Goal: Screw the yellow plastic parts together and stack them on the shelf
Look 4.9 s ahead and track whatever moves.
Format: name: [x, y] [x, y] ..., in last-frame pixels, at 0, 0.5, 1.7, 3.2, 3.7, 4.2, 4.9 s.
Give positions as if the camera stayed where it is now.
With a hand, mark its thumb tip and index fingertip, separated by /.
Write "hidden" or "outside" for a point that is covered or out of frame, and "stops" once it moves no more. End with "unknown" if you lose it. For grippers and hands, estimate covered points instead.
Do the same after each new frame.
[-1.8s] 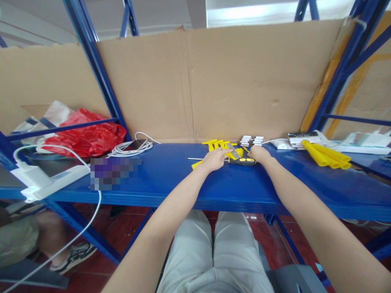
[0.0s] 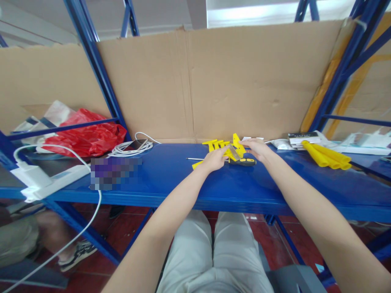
small yellow plastic clamp plate: [238, 144] [232, 150] [229, 148] [234, 152] [233, 152] [233, 152] [235, 155]
left hand: [226, 157]/[230, 146] [225, 157]/[226, 145] [223, 152]/[228, 147] [226, 156]/[232, 151] [226, 156]/[232, 151] [226, 157]/[231, 153] [227, 157]/[232, 155]
right hand: [234, 142]/[239, 143] [229, 147]/[234, 149] [225, 148]/[231, 150] [261, 152]/[256, 151] [257, 154]/[253, 154] [249, 154]/[251, 156] [232, 147]/[233, 149]

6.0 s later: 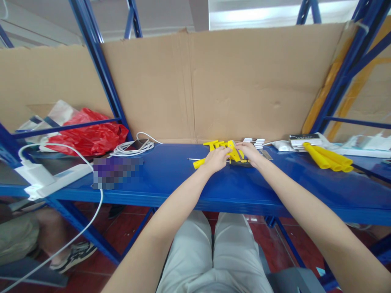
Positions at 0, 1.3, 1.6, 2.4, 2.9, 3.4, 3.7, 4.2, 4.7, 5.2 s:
small yellow plastic clamp plate: [234, 151] [219, 134] [212, 132] [215, 144] [216, 144] [222, 145] stops
left hand: [227, 156]/[232, 152] [220, 141]/[223, 136] [217, 140]/[214, 140] [221, 151]/[220, 148] [221, 152]/[221, 148] [227, 153]/[228, 150] stops
right hand: [233, 147]/[233, 146] [264, 151]/[263, 152] [264, 153]/[262, 157] [264, 156]/[263, 154] [257, 156]/[254, 157] [227, 147]/[231, 148] [229, 147]/[232, 148] [230, 149]/[231, 148] [231, 148]/[234, 143] [230, 146]/[235, 143]

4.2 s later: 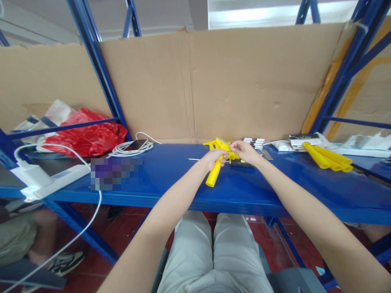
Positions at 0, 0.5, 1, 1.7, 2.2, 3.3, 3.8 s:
small yellow plastic clamp plate: [222, 145] [223, 144] [223, 143] [212, 142] [208, 142] stops
black and yellow screwdriver: [232, 162] [232, 162] [232, 162] [231, 162] [232, 151] [271, 135] [270, 136]
left hand: [228, 153]/[229, 151] [228, 153]/[229, 151] [228, 152]/[228, 150] [219, 150]/[218, 147] [216, 149]/[214, 146] stops
right hand: [230, 149]/[231, 148] [230, 148]/[233, 143] [229, 146]/[235, 143] [238, 167]/[242, 163] [241, 154]/[243, 149] [294, 118]/[296, 129] [291, 122]/[294, 130]

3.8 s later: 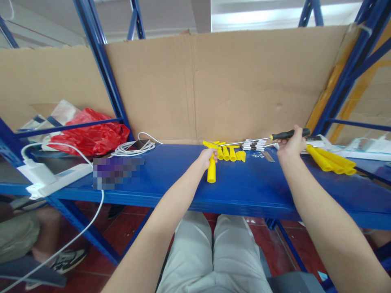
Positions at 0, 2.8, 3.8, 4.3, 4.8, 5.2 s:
black and yellow screwdriver: [272, 138] [259, 135] stops
right hand: [294, 124]/[296, 132] [289, 125]/[285, 129] [288, 124]/[291, 131] [286, 124]/[287, 130] unknown

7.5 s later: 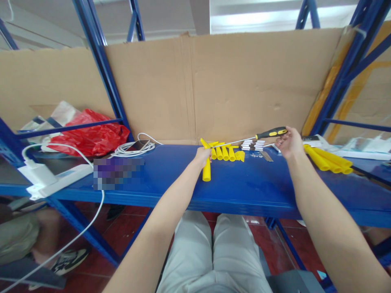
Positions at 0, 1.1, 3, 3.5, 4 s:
small yellow plastic clamp plate: [205, 144] [205, 144] [204, 144] [201, 143] [214, 143]
black and yellow screwdriver: [256, 137] [256, 137] [259, 140] [249, 146] [227, 161]
left hand: [212, 152]/[213, 149] [211, 152]/[213, 149] [211, 151]/[213, 148] [208, 147]/[209, 144] [215, 152]/[213, 141]
right hand: [283, 125]/[288, 133] [286, 124]/[288, 133] [284, 128]/[284, 133] [268, 130]/[270, 136] [246, 163]/[250, 158]

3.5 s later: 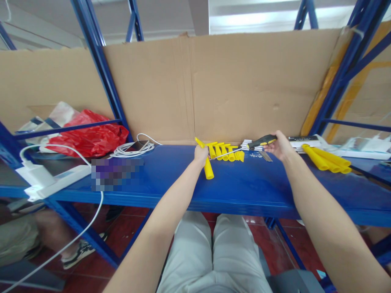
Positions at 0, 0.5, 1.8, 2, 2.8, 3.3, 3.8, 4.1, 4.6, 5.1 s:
yellow plastic scraper handle: [206, 160] [209, 158] [218, 160] [218, 160] [220, 158] [219, 158] [219, 156] [219, 157] [219, 156] [215, 156]
small yellow plastic clamp plate: [200, 143] [213, 144] [228, 153] [228, 153] [228, 149] [228, 147] [228, 144] [229, 146] [229, 145] [217, 141]
black and yellow screwdriver: [249, 146] [226, 161] stops
left hand: [207, 147]/[209, 145] [215, 152]/[212, 141] [224, 159]/[232, 151] [224, 159]/[231, 151] [224, 158]/[233, 152] [224, 158]/[232, 153] [223, 154]/[231, 146] [222, 159]/[231, 147] [221, 158]/[231, 144] [219, 154]/[216, 136]
right hand: [267, 130]/[269, 136] [245, 163]/[249, 158] [256, 157]/[252, 157] [255, 159]/[252, 160] [234, 151]/[234, 153] [234, 151]/[235, 152] [231, 146]/[234, 152] [231, 146]/[236, 152] [240, 142]/[237, 148] [263, 155]/[259, 156]

